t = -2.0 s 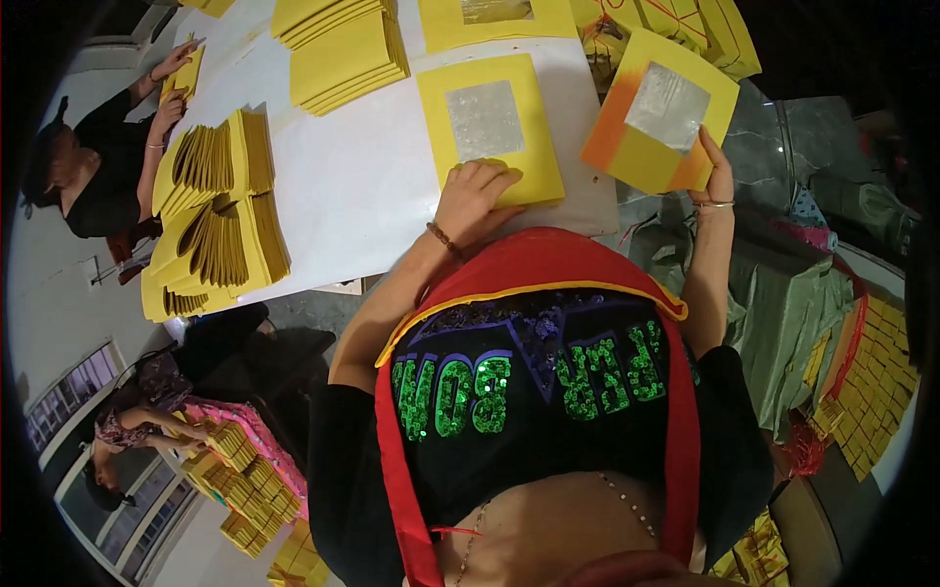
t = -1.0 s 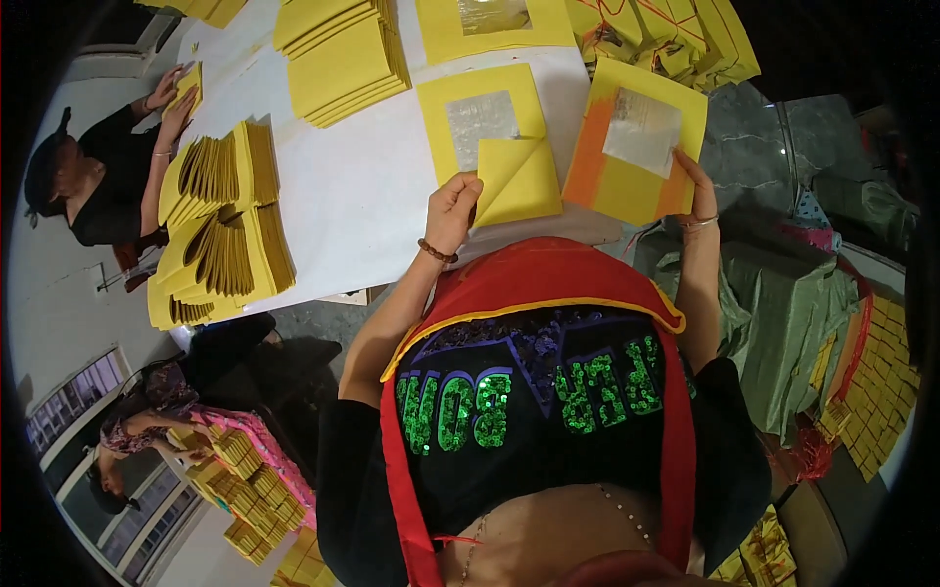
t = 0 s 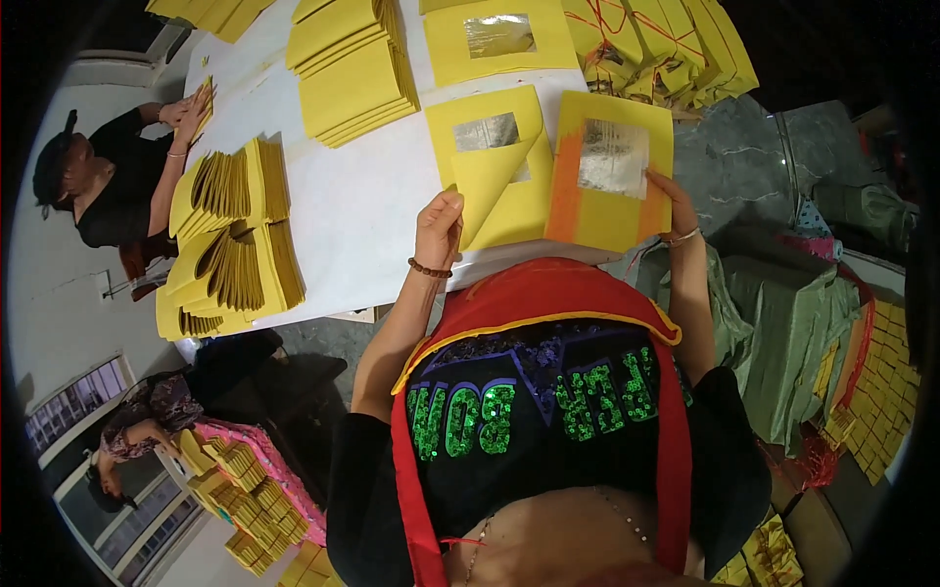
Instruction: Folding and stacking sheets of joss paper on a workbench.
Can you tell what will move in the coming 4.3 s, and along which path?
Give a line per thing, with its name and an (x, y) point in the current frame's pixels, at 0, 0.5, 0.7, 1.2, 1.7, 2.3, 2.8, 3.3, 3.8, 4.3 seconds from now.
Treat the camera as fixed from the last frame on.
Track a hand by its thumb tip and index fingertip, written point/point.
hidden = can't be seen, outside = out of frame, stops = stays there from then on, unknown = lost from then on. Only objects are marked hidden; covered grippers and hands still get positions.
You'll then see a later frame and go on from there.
yellow joss paper with orange stripes and silver foil: (611, 172) (631, 167) (630, 170) (617, 169) (546, 168) (539, 179) (537, 195) hidden hidden hidden
left hand: (456, 197)/(465, 192) (466, 205)/(471, 201) (462, 202)/(467, 198) (451, 197)/(457, 194) (430, 193)/(439, 192) (471, 200)/(478, 198) (485, 207)/(487, 207) (504, 222)/(507, 215) (515, 226)/(521, 221) (515, 224)/(523, 216)
right hand: (652, 172)/(636, 164) (675, 177)/(661, 169) (675, 177)/(659, 168) (660, 170)/(643, 163) (580, 159)/(566, 152) (526, 153)/(513, 146) (549, 140)/(552, 120) (546, 143)/(550, 120) (545, 142)/(541, 125) (547, 143)/(543, 126)

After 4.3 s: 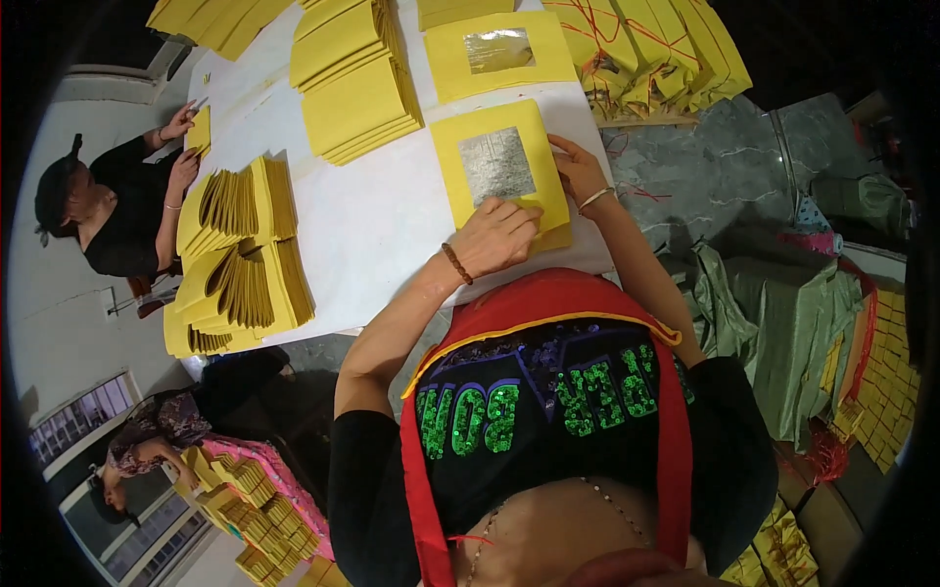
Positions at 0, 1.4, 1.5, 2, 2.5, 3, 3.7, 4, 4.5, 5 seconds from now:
left hand: (521, 238)/(529, 230) (498, 224)/(500, 209) (468, 202)/(461, 185) (462, 214)/(439, 180) (461, 213)/(442, 180) (454, 198)/(429, 181) (460, 202)/(429, 183) (461, 203)/(431, 182) (465, 217)/(431, 193) (479, 235)/(463, 202)
right hand: (549, 157)/(544, 140) (541, 164)/(546, 134) (544, 163)/(550, 134) (543, 161)/(544, 131) (545, 158)/(544, 131) (567, 179)/(561, 161) (564, 195)/(565, 172) (556, 198)/(562, 169) (558, 203)/(559, 174) (567, 196)/(569, 171)

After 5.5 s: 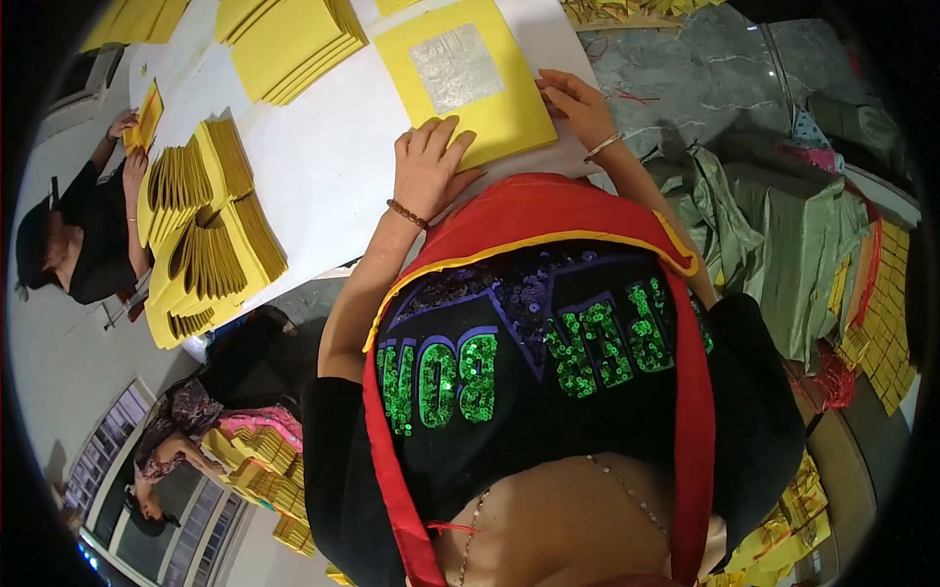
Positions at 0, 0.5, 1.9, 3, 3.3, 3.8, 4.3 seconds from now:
left hand: (475, 173)/(472, 136) (485, 169)/(463, 120) (467, 143)/(461, 142) (480, 165)/(495, 140) (483, 168)/(492, 139) (469, 141)/(475, 131) (457, 121)/(457, 120)
right hand: (549, 88)/(538, 75) (546, 107)/(536, 91) (543, 98)/(529, 96) (538, 107)/(532, 96) (536, 101)/(530, 95) (544, 95)/(533, 91) (529, 98)/(522, 84)

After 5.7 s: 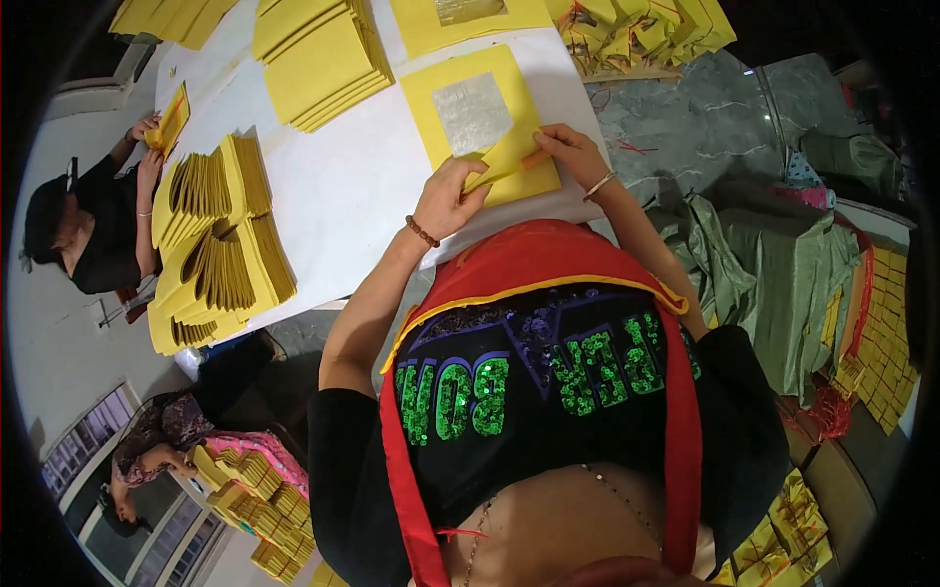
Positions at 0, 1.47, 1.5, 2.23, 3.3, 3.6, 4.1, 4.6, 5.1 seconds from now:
left hand: (491, 192)/(481, 168) (473, 168)/(474, 167) (474, 168)/(475, 167) (483, 181)/(481, 162) (492, 209)/(504, 169) (488, 208)/(497, 166) (471, 178)/(472, 169) (468, 176)/(471, 174) (471, 183)/(473, 182)
right hand: (537, 137)/(532, 137) (556, 132)/(549, 125) (554, 133)/(549, 125) (542, 140)/(542, 109) (554, 143)/(551, 127) (559, 138)/(552, 121) (562, 143)/(555, 132) (552, 145)/(544, 133) (544, 139)/(544, 126)

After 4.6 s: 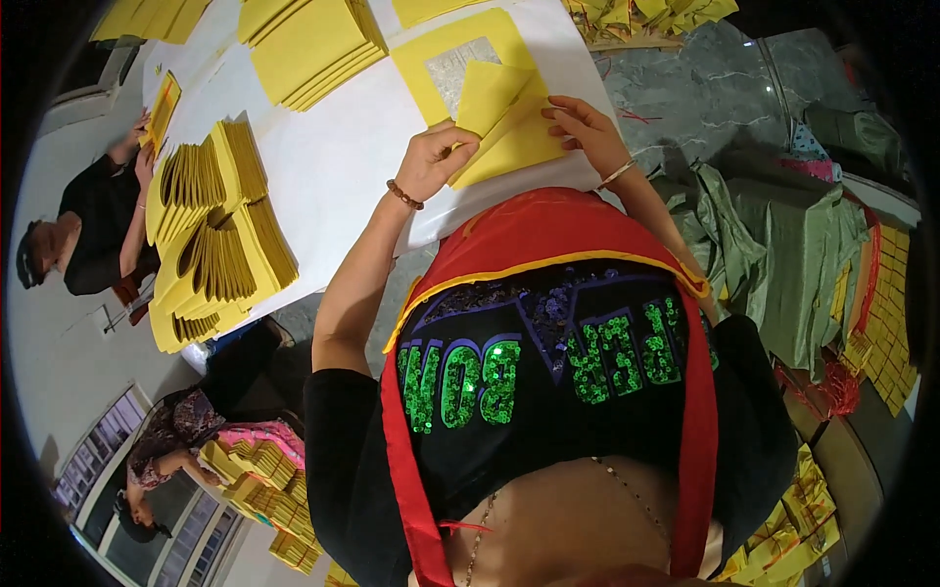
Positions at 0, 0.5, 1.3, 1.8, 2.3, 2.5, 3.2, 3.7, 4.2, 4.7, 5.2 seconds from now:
bunch of yellow joss paper with silver foil square: (477, 95) (478, 95) (475, 95) (477, 92) (477, 93) (476, 90) (481, 96) (487, 86) (494, 130) (500, 119) (487, 61)
left hand: (471, 147)/(474, 144) (475, 153)/(476, 152) (476, 155)/(479, 153) (499, 165)/(488, 144) (492, 169)/(483, 146) (475, 145)/(472, 135) (453, 141)/(442, 102) (444, 123)/(438, 89) (463, 169)/(460, 142) (462, 163)/(466, 140) (421, 104)/(346, 63)
right hand: (558, 111)/(548, 100) (549, 105)/(547, 92) (554, 98)/(545, 94) (549, 112)/(544, 95) (556, 104)/(549, 93) (559, 106)/(556, 94) (518, 97)/(504, 56) (518, 91)/(509, 77) (536, 138)/(529, 127) (589, 102)/(556, 100) (580, 85)/(567, 55)

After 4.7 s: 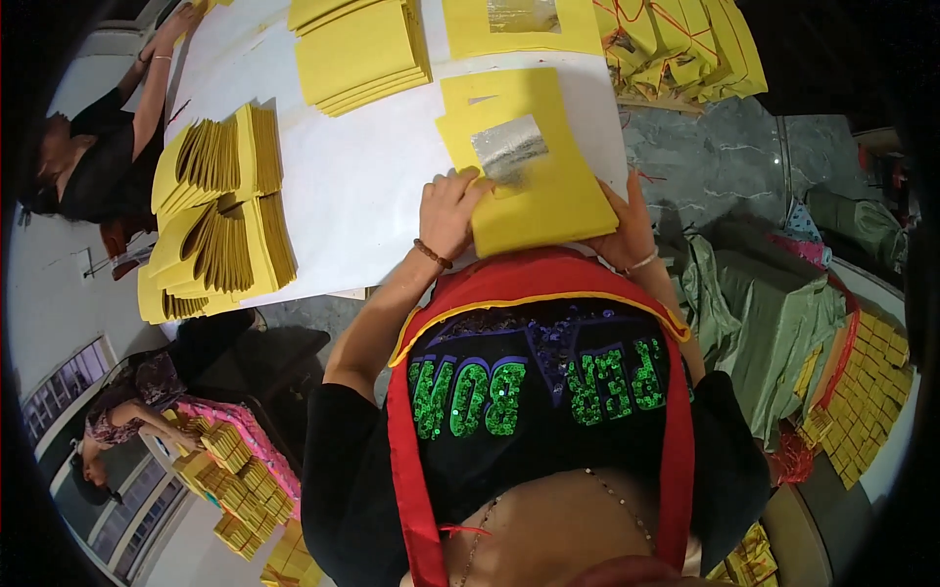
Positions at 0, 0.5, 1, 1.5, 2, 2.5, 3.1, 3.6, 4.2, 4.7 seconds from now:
bunch of yellow joss paper with silver foil square: (524, 173) (530, 120) (525, 141) (524, 127) (533, 112) (532, 161) (528, 168) (515, 154) stops
left hand: (478, 205)/(487, 185) (456, 143)/(395, 85) (459, 160)/(429, 100) (468, 135)/(473, 128) (478, 162)/(489, 130) (481, 203)/(507, 189) (476, 185)/(478, 180) (471, 163)/(462, 164) (466, 156)/(445, 133) (532, 177)/(534, 140)
right hand: (612, 178)/(581, 166) (610, 166)/(606, 133) (589, 187)/(592, 147) (590, 171)/(587, 149) (582, 163)/(569, 153) (577, 231)/(574, 200) (567, 188)/(564, 182) (561, 162)/(573, 142) (559, 162)/(569, 145) (552, 163)/(569, 137)

